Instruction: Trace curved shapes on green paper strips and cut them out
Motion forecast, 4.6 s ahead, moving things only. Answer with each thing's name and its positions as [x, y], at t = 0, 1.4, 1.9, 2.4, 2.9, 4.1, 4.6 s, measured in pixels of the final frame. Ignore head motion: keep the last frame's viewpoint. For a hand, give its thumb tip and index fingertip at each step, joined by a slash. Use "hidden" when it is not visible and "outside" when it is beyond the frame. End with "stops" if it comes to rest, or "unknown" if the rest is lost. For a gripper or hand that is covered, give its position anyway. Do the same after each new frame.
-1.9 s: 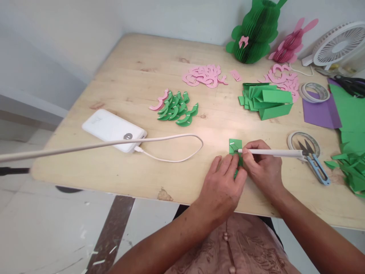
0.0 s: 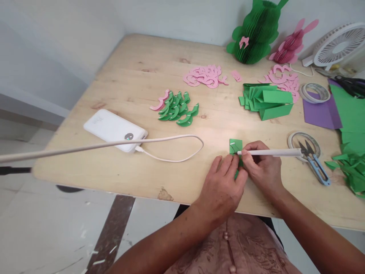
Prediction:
white pen: [271, 152] [263, 163] [263, 175] [261, 175] [260, 175] [262, 178] [262, 179]
curved green paper template: [235, 151] [236, 150] [237, 151] [240, 158] [239, 156] [237, 152] [237, 153]
left hand: [242, 178]/[243, 168] [243, 180]/[243, 171] [244, 181]/[244, 173] [231, 172]/[239, 170] [226, 165]/[233, 164] [221, 189]/[232, 176] [218, 184]/[230, 173]
right hand: [244, 150]/[244, 155] [244, 151]/[239, 145] [246, 161]/[239, 153] [247, 162]/[238, 154] [246, 161]/[238, 154] stops

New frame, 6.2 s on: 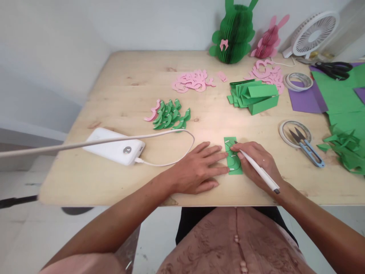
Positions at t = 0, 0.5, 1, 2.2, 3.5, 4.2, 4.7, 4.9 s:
white pen: [258, 170] [261, 172] [276, 165] [259, 188] [265, 169] [262, 169] stops
curved green paper template: [232, 149] [232, 150] [232, 154] [233, 159] [232, 156] stops
right hand: [240, 154]/[232, 149] [241, 155]/[233, 149] [246, 156]/[239, 150] [241, 167]/[233, 160] [238, 162]/[237, 161] stops

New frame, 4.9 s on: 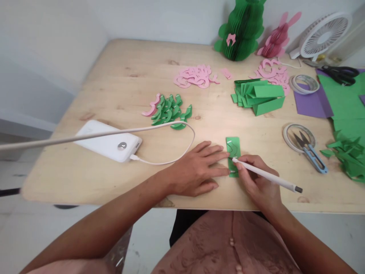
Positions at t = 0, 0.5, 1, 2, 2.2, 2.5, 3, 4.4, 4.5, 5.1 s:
white pen: [266, 175] [267, 175] [264, 175] [269, 175] [271, 176] [267, 176] [264, 176] [264, 176] [265, 176] [277, 178]

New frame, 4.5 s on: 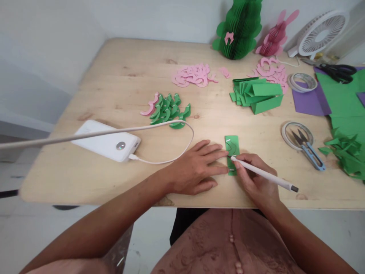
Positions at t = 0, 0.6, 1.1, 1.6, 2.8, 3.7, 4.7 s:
white pen: [263, 174] [275, 175] [260, 194] [264, 191] [265, 191] [272, 164] [271, 166]
right hand: [237, 163]/[236, 161] [244, 163]/[241, 160] [242, 171]/[234, 159] [243, 169]/[234, 159] [244, 169]/[237, 160] [241, 159]/[241, 160] [241, 159]/[240, 160]

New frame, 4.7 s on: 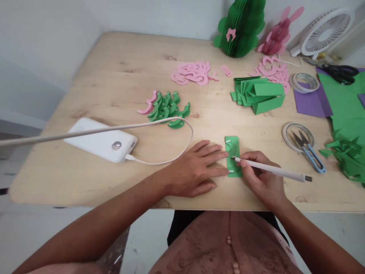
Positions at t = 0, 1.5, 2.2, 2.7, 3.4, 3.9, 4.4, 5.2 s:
right hand: [241, 161]/[241, 162] [243, 162]/[243, 163] [243, 162]/[244, 165] [244, 162]/[245, 166] stops

